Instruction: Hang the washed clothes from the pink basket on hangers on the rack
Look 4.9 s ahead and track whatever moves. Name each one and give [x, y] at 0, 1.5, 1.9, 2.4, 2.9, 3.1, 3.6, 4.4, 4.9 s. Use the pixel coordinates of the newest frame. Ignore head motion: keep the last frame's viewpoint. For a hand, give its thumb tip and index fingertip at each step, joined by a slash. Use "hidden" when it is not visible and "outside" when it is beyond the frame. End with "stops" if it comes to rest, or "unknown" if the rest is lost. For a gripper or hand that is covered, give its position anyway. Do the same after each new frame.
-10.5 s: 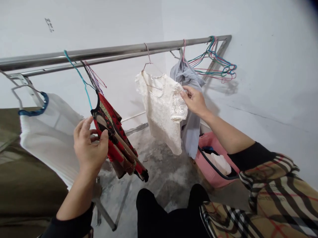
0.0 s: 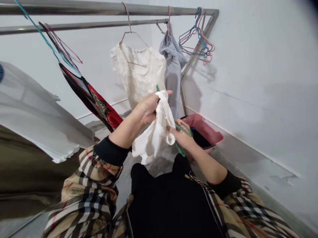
white knit top: [155, 134] [154, 141] [172, 141] [162, 128] [147, 141] [140, 138] [154, 127] [147, 139] [141, 132]
green hanger: [178, 138] hidden [172, 108] [175, 101] [190, 110] [184, 123] [172, 108] [160, 104] [149, 103]

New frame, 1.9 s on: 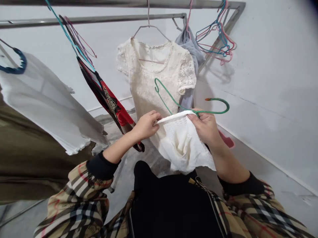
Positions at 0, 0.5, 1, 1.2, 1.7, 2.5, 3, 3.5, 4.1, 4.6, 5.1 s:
white knit top: [183, 144] [174, 129] [157, 142] [150, 139] [163, 129] [154, 141] [148, 134] [150, 143] [160, 137] [165, 137] [172, 141]
green hanger: [186, 109] [190, 103] [205, 113] [198, 127] [184, 111] [169, 108] [157, 106] [166, 107] [158, 115] [160, 122] [160, 113]
left hand: [154, 125]/[162, 123] [160, 115]/[159, 116] [154, 103]/[153, 107] [155, 99]/[155, 100] [168, 112]/[171, 108] [150, 111]/[153, 106] [141, 108]/[143, 103] [148, 109]/[149, 103] [136, 122]/[140, 117] [135, 128]/[144, 125] [140, 117]/[142, 117]
right hand: [189, 114]/[186, 114] [191, 106]/[190, 110] [216, 109]/[209, 117] [204, 124]/[202, 131] [186, 105]/[183, 107] [188, 128]/[188, 128] [190, 125]/[187, 128] [160, 133]/[161, 130] [198, 121]/[195, 120] [204, 118]/[198, 117] [207, 118]/[201, 121]

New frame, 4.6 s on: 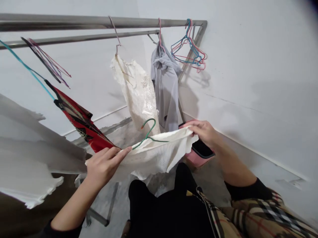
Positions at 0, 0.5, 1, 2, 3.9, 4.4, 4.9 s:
white knit top: [155, 155] [163, 159] [176, 152] [175, 156] [100, 117] stops
green hanger: [148, 138] [145, 129] [164, 122] [143, 117] [71, 58] stops
blue hanger: hidden hidden hidden hidden [182, 43] [184, 43] [192, 35]
left hand: [119, 153]/[129, 147] [121, 141]/[125, 139] [118, 138]/[118, 133] [113, 129]/[118, 125] unknown
right hand: [190, 129]/[184, 128] [193, 131]/[188, 133] [216, 126]/[213, 129] [208, 138]/[206, 139] [197, 43]/[194, 50] [200, 47]/[197, 52] [211, 43]/[205, 50]

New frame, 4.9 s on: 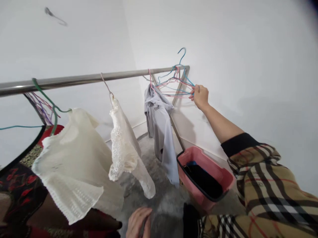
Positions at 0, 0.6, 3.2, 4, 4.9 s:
blue hanger: [179, 79] [214, 172] [214, 210] [181, 223] [168, 193]
black top with white lace collar: [204, 181] [204, 181] [179, 167] outside outside
left hand: [150, 217]/[154, 212] [194, 200]/[191, 182] [167, 192]/[154, 168] outside/[130, 230] outside/[163, 213]
right hand: [196, 85]/[192, 89] [256, 205]/[249, 206] unknown

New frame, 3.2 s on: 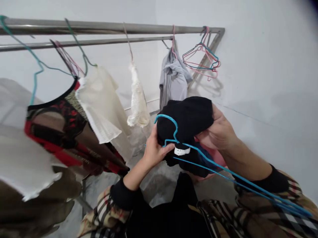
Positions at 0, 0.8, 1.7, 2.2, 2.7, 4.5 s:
blue hanger: [209, 162] [179, 156] [172, 142] [180, 138] [172, 144] [205, 184]
black top with white lace collar: [186, 126] [157, 167] [159, 177] [161, 165] [161, 168] [144, 159]
left hand: [171, 143]/[163, 126] [138, 157]/[140, 157] [165, 163]/[166, 151] [144, 147]/[147, 146] [155, 150]/[162, 149] [145, 142]/[147, 141]

